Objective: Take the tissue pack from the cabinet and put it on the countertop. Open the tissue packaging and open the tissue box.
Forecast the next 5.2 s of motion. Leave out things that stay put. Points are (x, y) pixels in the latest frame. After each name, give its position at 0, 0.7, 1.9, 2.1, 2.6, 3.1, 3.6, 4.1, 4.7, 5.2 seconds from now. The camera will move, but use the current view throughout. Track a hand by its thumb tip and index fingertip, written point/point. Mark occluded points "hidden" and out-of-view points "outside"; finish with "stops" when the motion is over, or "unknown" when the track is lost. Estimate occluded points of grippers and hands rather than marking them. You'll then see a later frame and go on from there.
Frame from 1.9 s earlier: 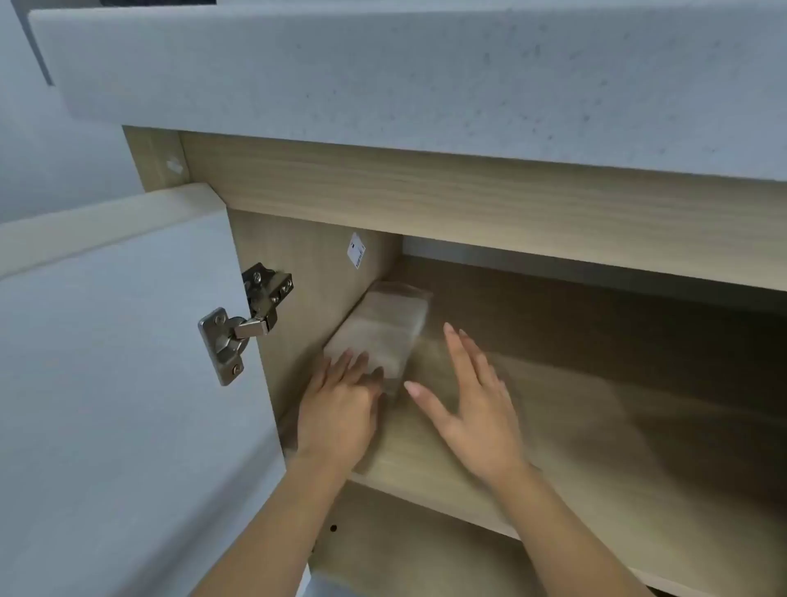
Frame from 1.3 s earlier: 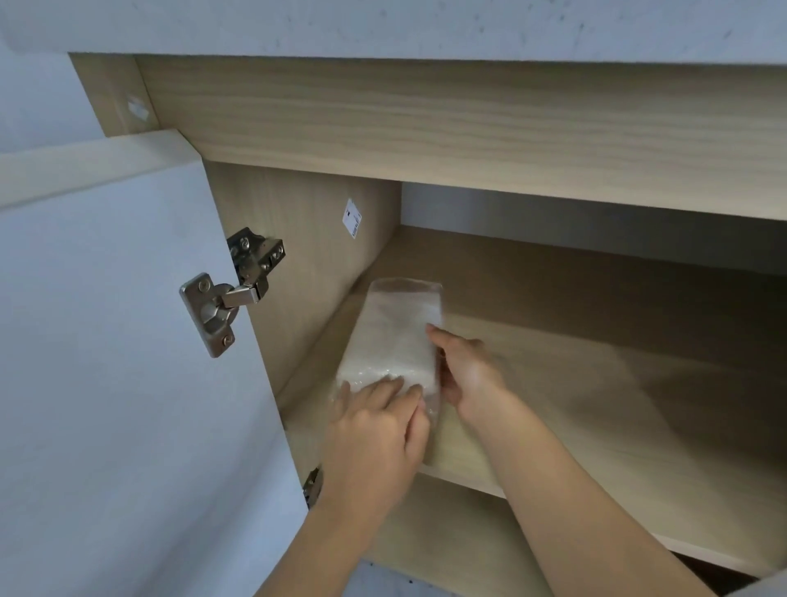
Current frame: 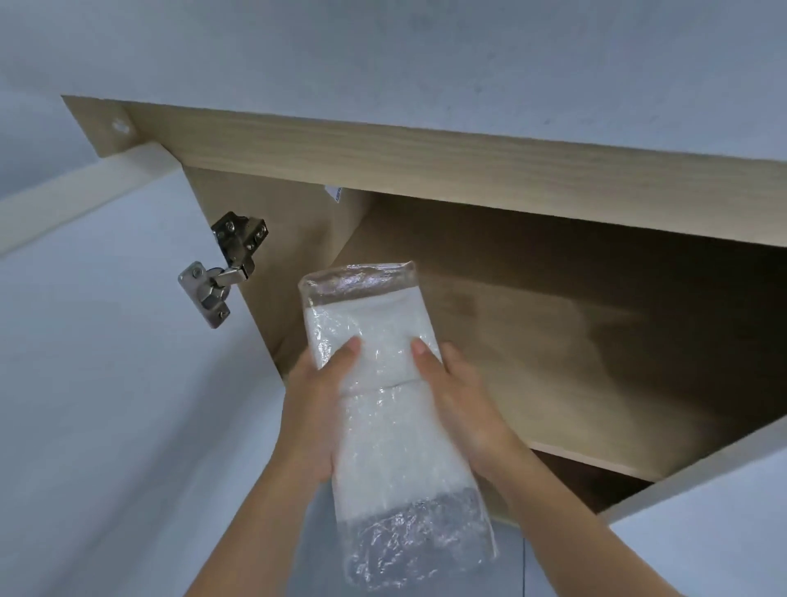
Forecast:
clear plastic bag: (391, 425) hidden hidden hidden outside outside outside outside outside outside
white tissue stack: (373, 341) hidden hidden hidden outside outside outside outside outside outside
white tissue stack: (400, 449) hidden hidden hidden outside outside outside outside outside outside

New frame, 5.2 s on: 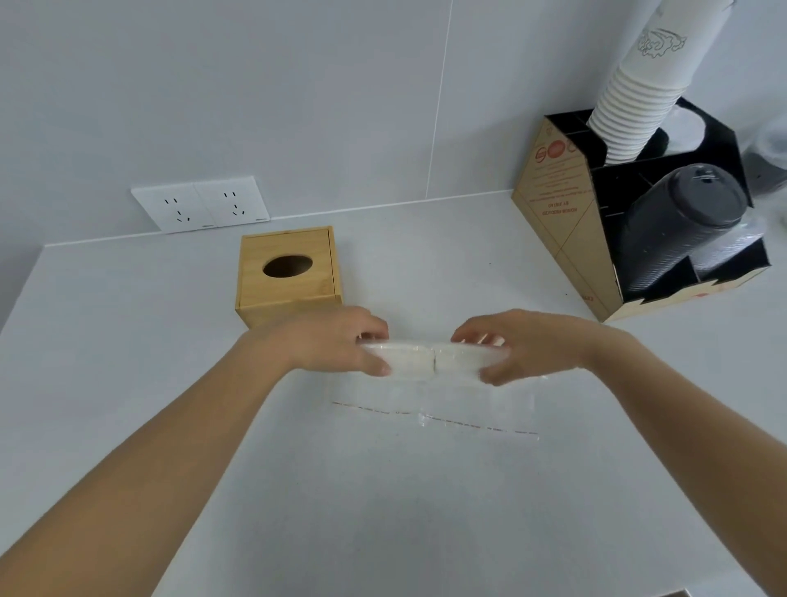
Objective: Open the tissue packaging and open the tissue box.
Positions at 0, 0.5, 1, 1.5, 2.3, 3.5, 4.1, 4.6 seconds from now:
clear plastic bag: (434, 382) (436, 360) (445, 373) (442, 393) (467, 473) (452, 438) (459, 401) (459, 401)
white tissue stack: (396, 359) (396, 325) (401, 334) (400, 359) (427, 398) (411, 339) (407, 329) (407, 329)
white tissue stack: (471, 359) (470, 327) (470, 333) (469, 353) (499, 383) (477, 340) (474, 320) (474, 320)
left hand: (392, 364)/(379, 357) (391, 297)/(387, 267) (412, 334)/(409, 294) (395, 397)/(418, 334) (400, 404)/(427, 374) (447, 382)/(442, 329) (448, 361)/(442, 312) (387, 324)/(377, 278)
right hand: (481, 374)/(449, 343) (474, 311)/(479, 270) (470, 321)/(470, 279) (481, 403)/(453, 325) (533, 394)/(490, 374) (476, 368)/(467, 311) (474, 356)/(463, 301) (430, 309)/(425, 244)

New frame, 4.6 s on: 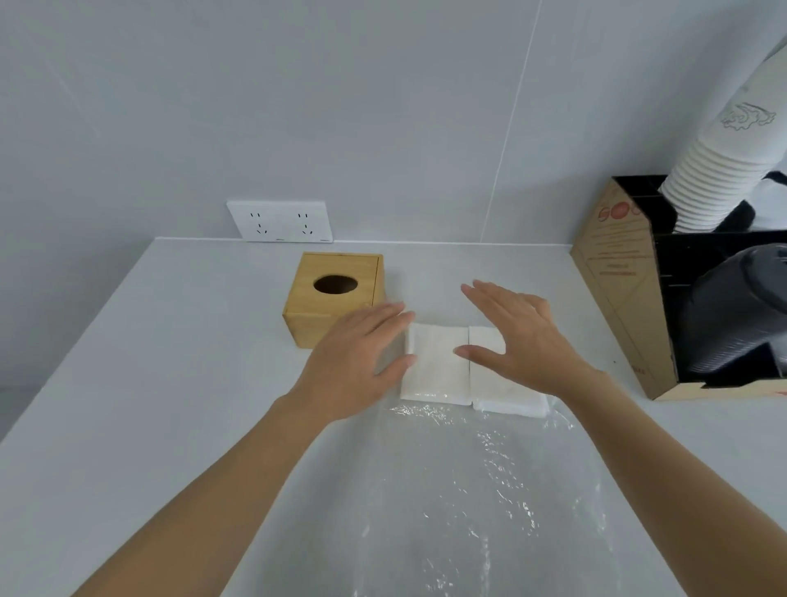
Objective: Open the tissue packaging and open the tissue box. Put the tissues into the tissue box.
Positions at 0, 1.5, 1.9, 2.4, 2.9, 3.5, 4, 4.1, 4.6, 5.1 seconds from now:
wooden tissue box with hinged lid: (334, 298) (327, 299) (317, 290) (336, 301) (331, 300) (324, 303) (317, 302) stops
left hand: (411, 351)/(410, 307) (306, 310)/(317, 286) (272, 257)/(280, 232) (298, 280)/(307, 259) (297, 266)/(292, 269) (290, 267)/(292, 269) (267, 275)/(269, 242) (277, 283)/(276, 237) (346, 398)/(344, 325) outside/(449, 517)
right hand: (457, 346)/(463, 283) (336, 316)/(346, 292) (361, 286)/(354, 235) (371, 284)/(362, 261) (359, 268)/(357, 264) (352, 268)/(353, 269) (360, 292)/(392, 240) (363, 304)/(402, 245) (412, 409)/(462, 334) (471, 551)/(510, 450)

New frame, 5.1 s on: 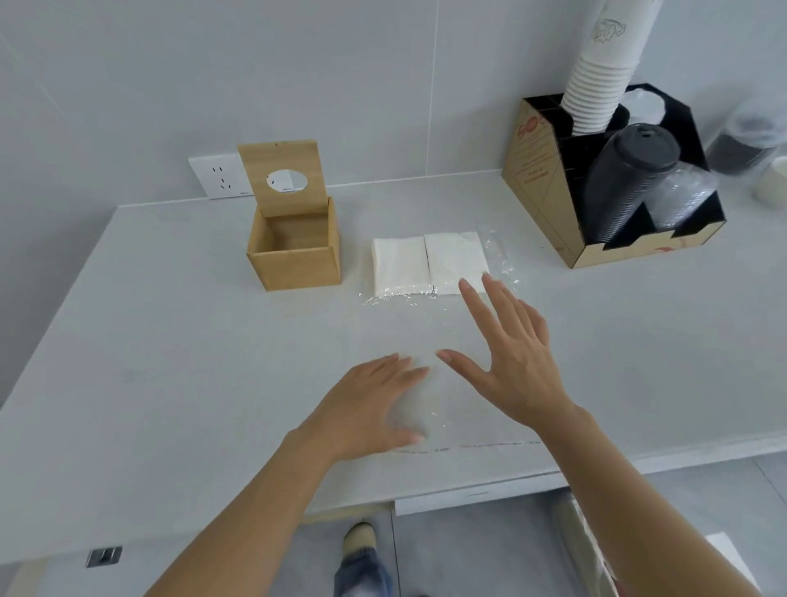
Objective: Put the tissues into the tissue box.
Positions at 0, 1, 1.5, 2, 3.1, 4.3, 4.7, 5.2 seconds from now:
clear plastic bag: (449, 345) (464, 340) (481, 341) (496, 355) (480, 328) (440, 323) (435, 320) (430, 316)
white tissue stack: (401, 266) (401, 266) (401, 266) (401, 266) (404, 259) (443, 337) (497, 344) (573, 342)
left hand: (424, 429)/(426, 358) (425, 342)/(422, 347) (438, 324)/(431, 332) (416, 252)/(429, 248) (387, 248)/(391, 251) (450, 275)/(455, 271) (446, 286)/(452, 271) (455, 291)/(458, 272)
right hand: (441, 346)/(461, 281) (453, 414)/(439, 423) (425, 337)/(410, 329) (433, 308)/(430, 304) (398, 260)/(394, 265) (450, 341)/(453, 331) (509, 342)/(508, 332) (591, 337)/(582, 331)

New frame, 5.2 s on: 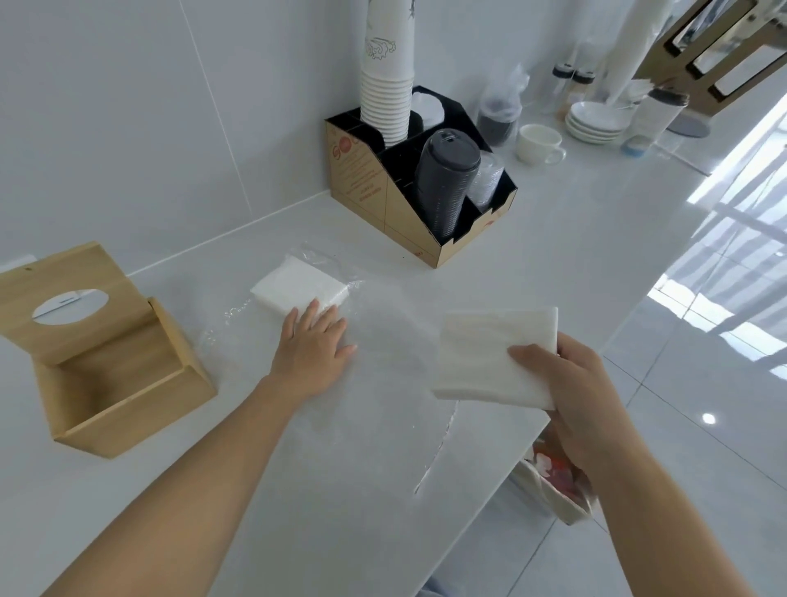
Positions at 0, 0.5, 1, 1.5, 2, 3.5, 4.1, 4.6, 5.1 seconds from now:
clear plastic bag: (338, 375) (307, 329) stops
white tissue stack: (496, 357) (351, 335) (227, 340) (132, 337) (124, 350) (136, 367) (136, 375) (146, 370) (149, 379)
left hand: (353, 339)/(344, 316) (262, 292)/(295, 311) (113, 318)/(168, 327) (57, 346)/(52, 347) (52, 358)/(45, 361) (78, 375)/(71, 371) (72, 368)/(64, 355) (101, 379)/(105, 356) (93, 397)/(108, 376)
right hand: (510, 350)/(499, 345) (357, 326)/(339, 322) (219, 329)/(204, 325) (124, 318)/(112, 313) (131, 322)/(133, 315) (137, 341)/(154, 313) (157, 350)/(146, 337) (180, 341)/(159, 347) (177, 344)/(168, 358)

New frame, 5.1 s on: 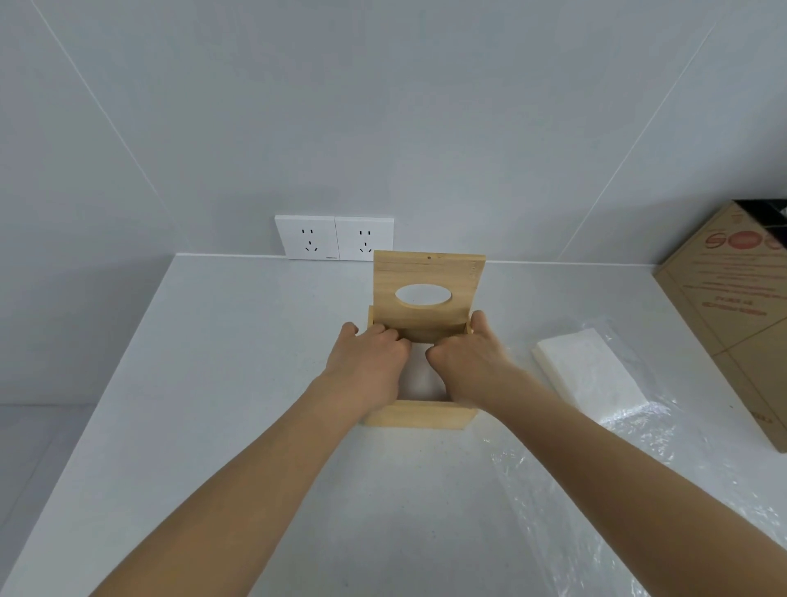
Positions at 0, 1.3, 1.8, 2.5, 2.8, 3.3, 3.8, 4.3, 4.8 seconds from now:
clear plastic bag: (646, 455) (646, 455) (646, 455) (736, 563) (758, 566) (779, 574) (660, 503) (639, 477) (646, 466)
left hand: (383, 367)/(397, 353) (588, 455)/(566, 374) outside/(725, 522) (697, 529)/(684, 554) (734, 515)/(705, 529) outside/(763, 548) (594, 351)/(580, 334) (575, 351)/(553, 337) (570, 345)/(550, 335)
right hand: (459, 361)/(447, 370) (600, 469)/(634, 372) outside outside/(764, 577) outside (678, 483)/(665, 491) (640, 401)/(638, 409) (622, 376)/(610, 382) (614, 371)/(626, 374)

